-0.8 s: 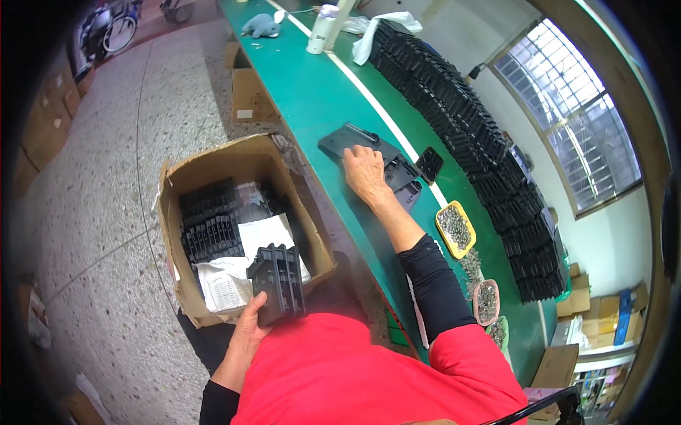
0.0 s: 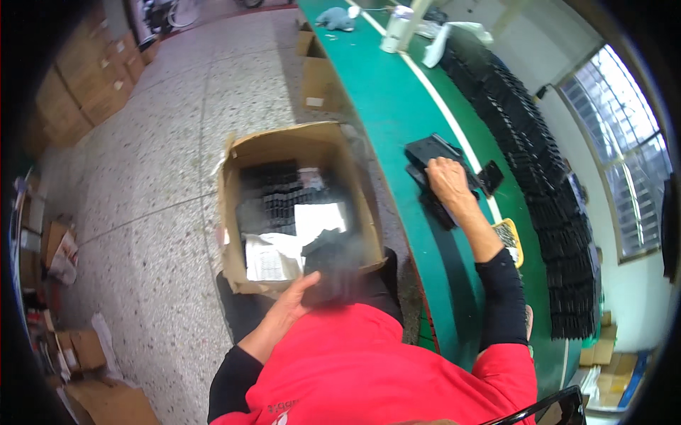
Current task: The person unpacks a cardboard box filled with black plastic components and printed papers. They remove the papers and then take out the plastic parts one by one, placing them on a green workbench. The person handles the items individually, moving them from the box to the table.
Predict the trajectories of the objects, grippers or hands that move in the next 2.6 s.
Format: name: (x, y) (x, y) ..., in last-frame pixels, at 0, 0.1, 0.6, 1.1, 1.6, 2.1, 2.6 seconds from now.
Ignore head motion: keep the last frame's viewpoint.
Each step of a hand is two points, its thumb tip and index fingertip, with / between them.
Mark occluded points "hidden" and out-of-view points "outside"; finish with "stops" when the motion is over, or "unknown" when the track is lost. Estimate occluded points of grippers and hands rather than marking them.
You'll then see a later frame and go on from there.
stack of black plastic parts: (333, 268) (330, 267) (331, 266) (334, 271) (337, 269) (339, 259) (380, 161)
flat black plastic panel: (438, 160) (436, 162) (450, 156) (459, 177) (458, 171) (467, 181) (475, 188)
flat black plastic panel: (422, 180) (422, 180) (422, 180) (422, 180) (429, 174) (439, 189) (449, 196)
left hand: (316, 274)/(328, 269) (317, 274)/(329, 269) (314, 273)/(327, 268) (318, 276)/(334, 273) (323, 276)/(335, 270) (327, 264)/(339, 260) (378, 162)/(378, 163)
right hand: (432, 170)/(435, 168) (435, 170)/(438, 169) (456, 168)/(458, 168) (455, 201)/(456, 191) (415, 170)/(421, 157) (418, 169)/(431, 163) (435, 170)/(441, 166)

